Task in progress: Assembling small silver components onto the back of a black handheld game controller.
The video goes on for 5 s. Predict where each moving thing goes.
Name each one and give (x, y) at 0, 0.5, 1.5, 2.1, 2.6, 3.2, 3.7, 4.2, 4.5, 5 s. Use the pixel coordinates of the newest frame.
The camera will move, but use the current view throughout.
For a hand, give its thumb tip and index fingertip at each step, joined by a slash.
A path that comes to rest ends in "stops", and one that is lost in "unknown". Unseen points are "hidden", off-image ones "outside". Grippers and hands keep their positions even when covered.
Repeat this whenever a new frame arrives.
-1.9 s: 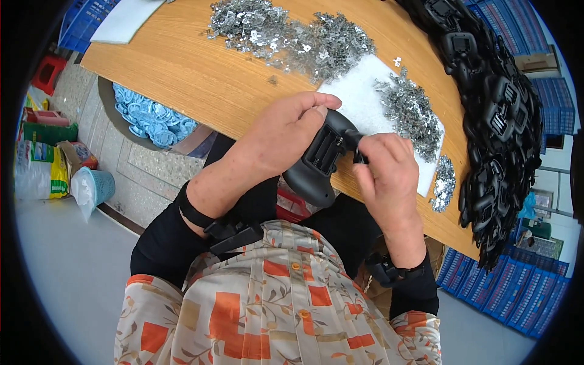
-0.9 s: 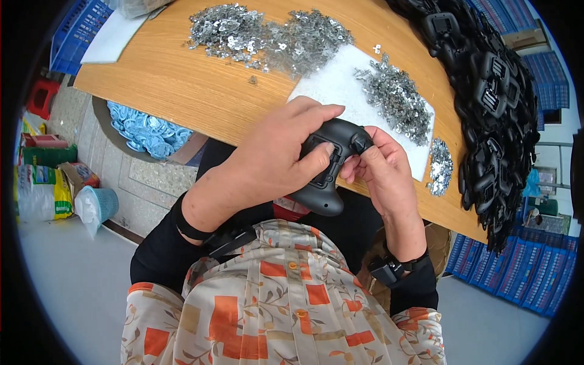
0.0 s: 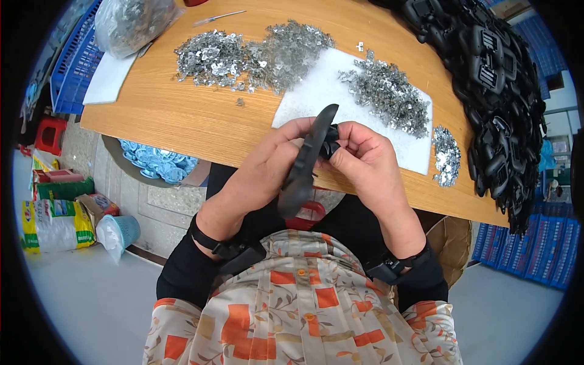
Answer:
black game controller back shell: (308, 161) (309, 152) (274, 185) (231, 177) (234, 176) (236, 166) (252, 196) (282, 199) (285, 181) (308, 162)
small silver battery spring contact: hidden hidden hidden hidden hidden (225, 98) (273, 131) (309, 155) (339, 132) (314, 136)
left hand: (305, 141)/(326, 128) (304, 131)/(326, 120) (257, 143)/(273, 144) (220, 141)/(232, 145) (220, 133)/(238, 140) (216, 108)/(229, 112) (265, 141)/(267, 144) (299, 160)/(299, 148) (293, 132)/(297, 149) (295, 119)/(302, 123)
right hand: (327, 151)/(322, 142) (353, 156)/(339, 147) (339, 120)/(332, 104) (232, 86)/(227, 78) (234, 86)/(229, 79) (237, 99)/(236, 95) (291, 139)/(284, 120) (333, 151)/(333, 137) (352, 139)/(348, 135) (332, 149)/(334, 138)

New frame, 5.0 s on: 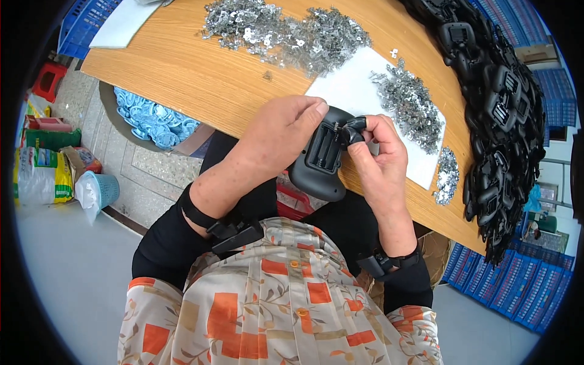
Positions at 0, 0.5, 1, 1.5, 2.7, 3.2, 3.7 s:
black game controller back shell: (325, 152) (325, 152) (327, 153) (324, 154) (322, 154) (323, 151) (337, 168)
left hand: (324, 106)/(326, 112) (322, 108)/(323, 111) (325, 110)/(324, 110) (328, 123)/(331, 115) (326, 125)/(331, 117) (322, 121)/(327, 111) (330, 145)/(343, 126)
right hand: (352, 145)/(357, 135) (348, 145)/(354, 135) (348, 143)/(350, 132) (343, 150)/(352, 134) (349, 149)/(352, 133) (360, 164)/(360, 134) (373, 137)/(363, 133)

